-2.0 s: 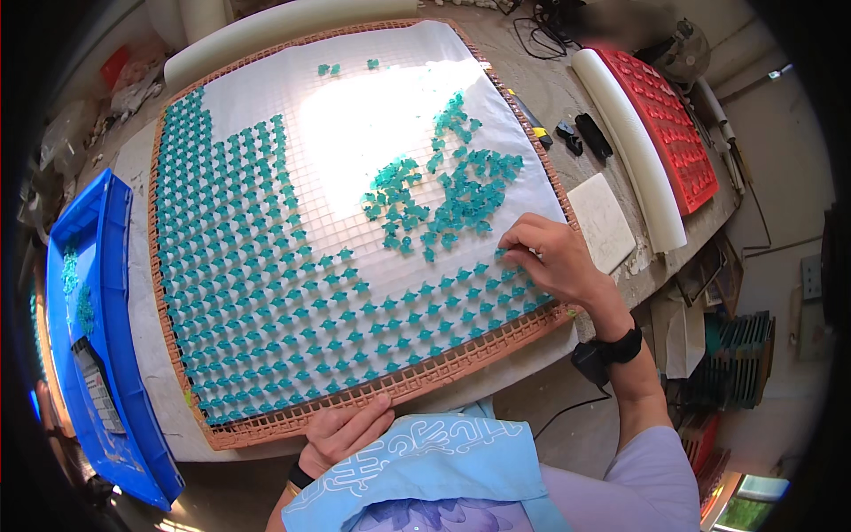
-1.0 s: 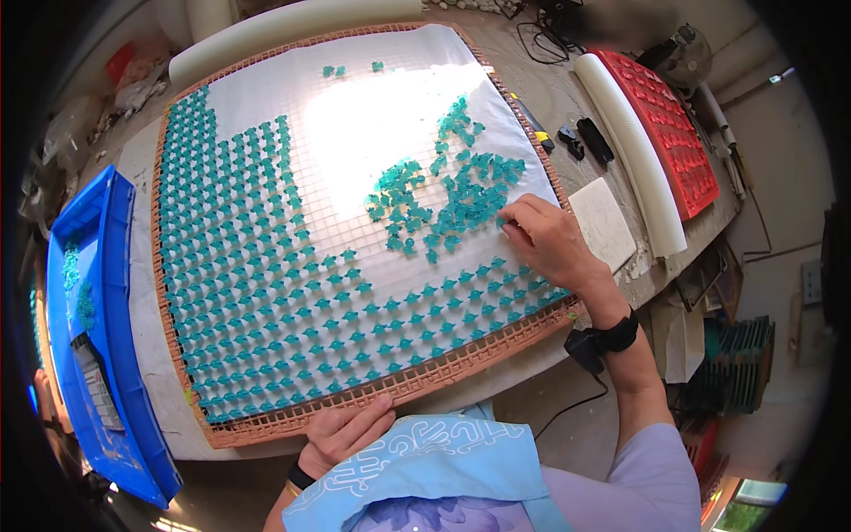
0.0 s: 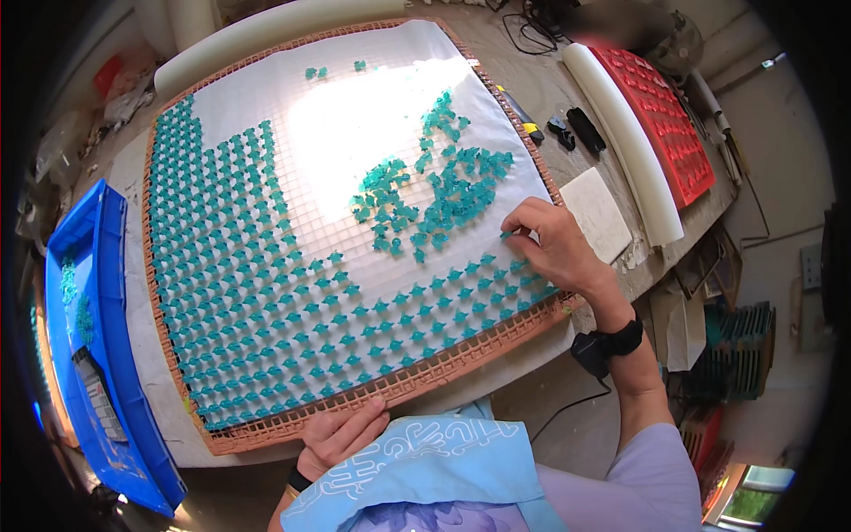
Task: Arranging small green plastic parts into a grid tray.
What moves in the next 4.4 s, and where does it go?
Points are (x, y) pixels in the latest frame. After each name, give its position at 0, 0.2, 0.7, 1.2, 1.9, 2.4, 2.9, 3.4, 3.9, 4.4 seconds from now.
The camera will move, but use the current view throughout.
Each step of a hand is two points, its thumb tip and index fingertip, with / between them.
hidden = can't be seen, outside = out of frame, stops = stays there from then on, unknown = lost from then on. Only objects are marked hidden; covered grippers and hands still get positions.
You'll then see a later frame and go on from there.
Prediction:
small green plastic part: hidden hidden hidden hidden (501, 204) (518, 228) (517, 244) stops
right hand: (511, 242)/(509, 233) (517, 241)/(515, 231) (516, 253)/(512, 245) (515, 251)/(511, 244) (504, 212)/(505, 203) (528, 231)/(526, 223) (528, 245)/(525, 238) (498, 210)/(498, 196) (529, 210)/(524, 199) (534, 227)/(531, 217)

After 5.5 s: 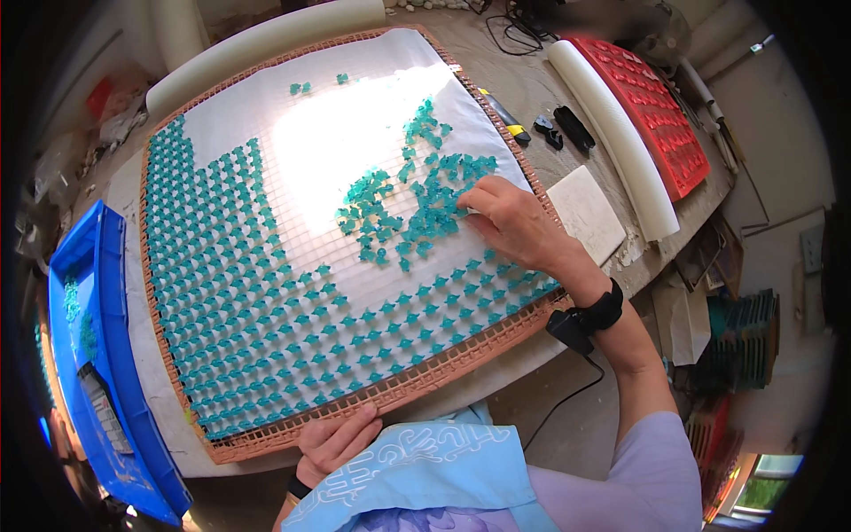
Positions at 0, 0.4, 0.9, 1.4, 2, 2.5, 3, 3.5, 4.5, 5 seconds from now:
small green plastic part: (464, 210) (498, 214) (513, 218) (531, 236) (529, 236) (529, 236) (529, 236) (529, 236) (529, 236) hidden
small green plastic part: hidden hidden hidden hidden hidden (469, 200) (528, 209) (530, 214) (539, 230) (545, 228)
right hand: (472, 219)/(467, 207) (508, 222)/(508, 209) (520, 218)/(516, 209) (540, 236)/(537, 229) (520, 223)/(517, 209) (473, 210)/(474, 194) (540, 211)/(533, 204) (538, 218)/(537, 207) (547, 230)/(543, 217) (431, 271)/(424, 252)

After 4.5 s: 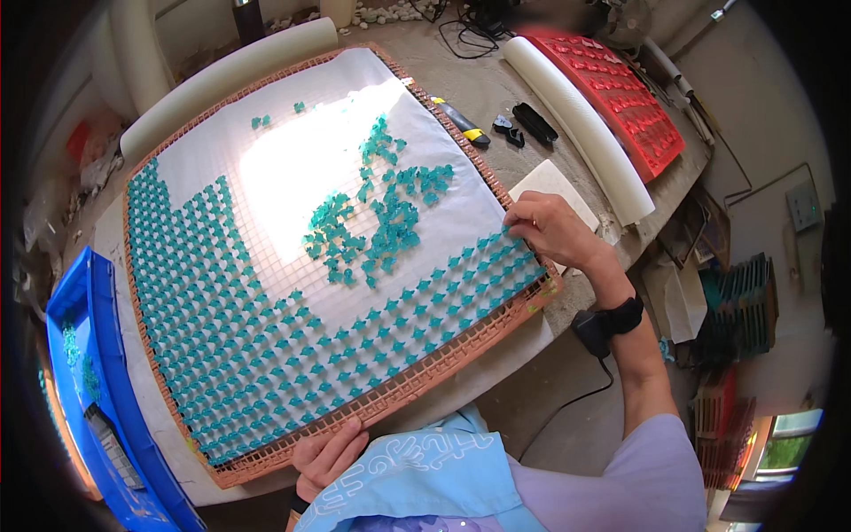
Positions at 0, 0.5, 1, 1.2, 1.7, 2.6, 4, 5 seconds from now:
small green plastic part: hidden hidden (377, 280) (354, 294) (345, 305) (339, 315) stops
small green plastic part: hidden hidden hidden hidden hidden hidden (354, 269) (334, 298)
right hand: (515, 230)/(510, 218) (401, 285)/(392, 268) (397, 282)/(389, 277) (376, 295)/(363, 291) (368, 303)/(360, 294) (373, 282)/(362, 264) (367, 270)/(360, 262) (349, 295)/(343, 287)

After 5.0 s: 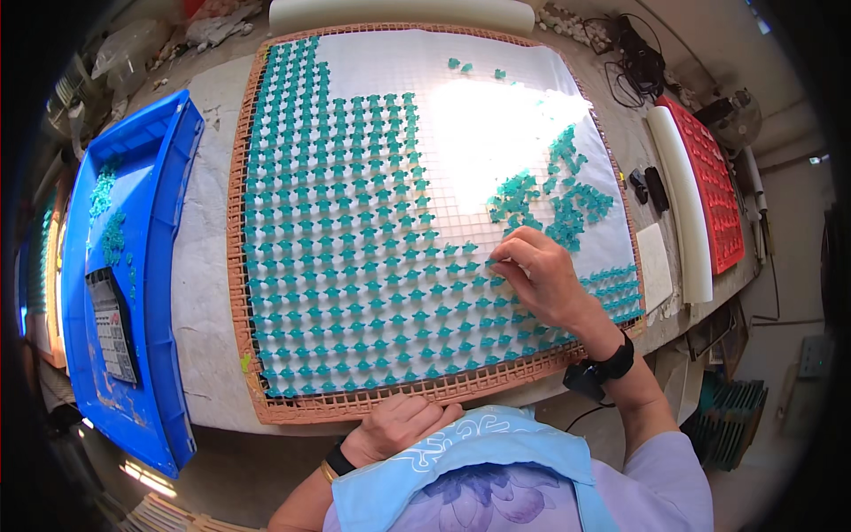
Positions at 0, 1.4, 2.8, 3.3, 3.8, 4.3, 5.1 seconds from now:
small green plastic part: hidden hidden (520, 264) (512, 280) stops
right hand: (497, 266)/(499, 257) (494, 246)/(489, 239) (524, 273)/(527, 260) (519, 285)/(518, 277) (550, 254)/(544, 242) (547, 266)/(541, 255) (534, 276)/(529, 259)

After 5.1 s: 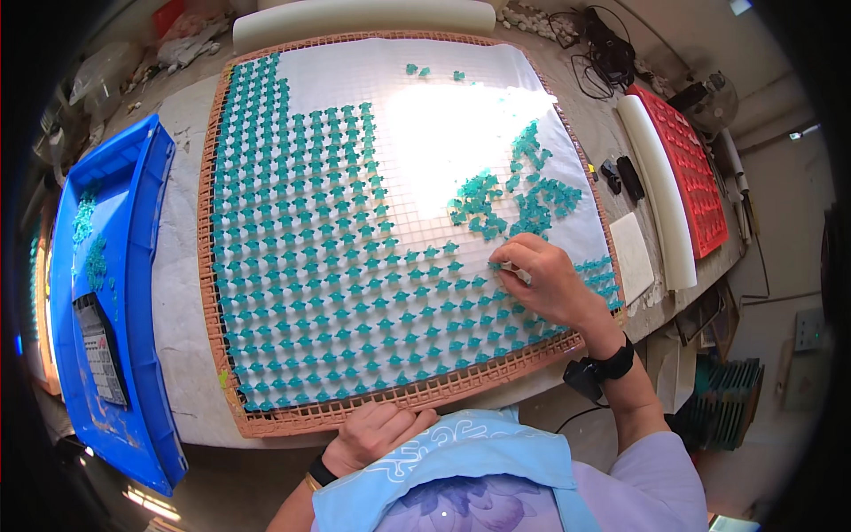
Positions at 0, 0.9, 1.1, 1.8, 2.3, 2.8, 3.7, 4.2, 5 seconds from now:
small green plastic part: hidden hidden hidden (520, 255) (520, 260) (512, 263) (508, 274) stops
right hand: (504, 276)/(497, 259) (504, 280)/(502, 273) (504, 280)/(499, 269) (526, 266)/(526, 254) (524, 262)/(522, 256) (518, 266)/(520, 263) (514, 278)/(515, 269) (520, 262)/(520, 247) (519, 277)/(518, 270)

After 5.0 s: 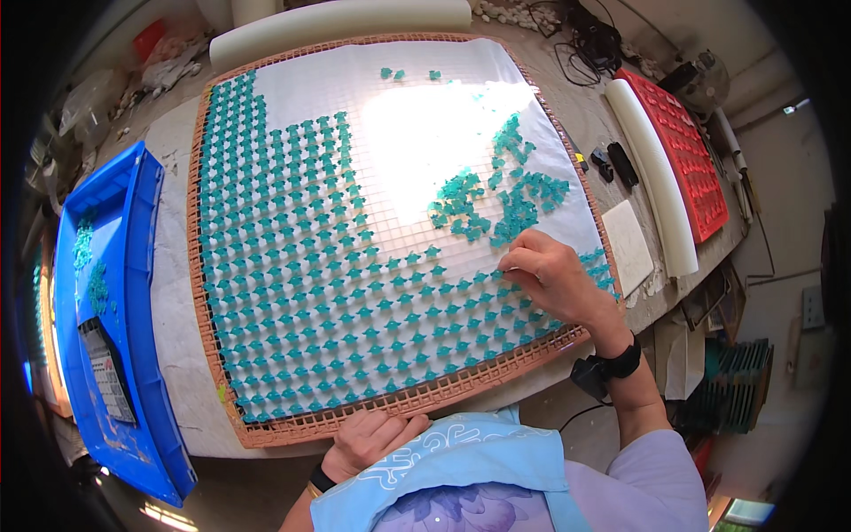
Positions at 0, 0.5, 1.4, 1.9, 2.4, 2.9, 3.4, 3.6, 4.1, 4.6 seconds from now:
small green plastic part: hidden hidden hidden (531, 238) (537, 245) (533, 253) (524, 250) (512, 258) (513, 270) (509, 270)
right hand: (508, 275)/(507, 268) (509, 276)/(503, 267) (529, 237)/(524, 226) (533, 250)/(534, 230) (542, 255)/(542, 239) (538, 258)/(533, 249) (524, 255)/(522, 246) (518, 266)/(514, 255) (521, 273)/(524, 263) (517, 274)/(518, 264)

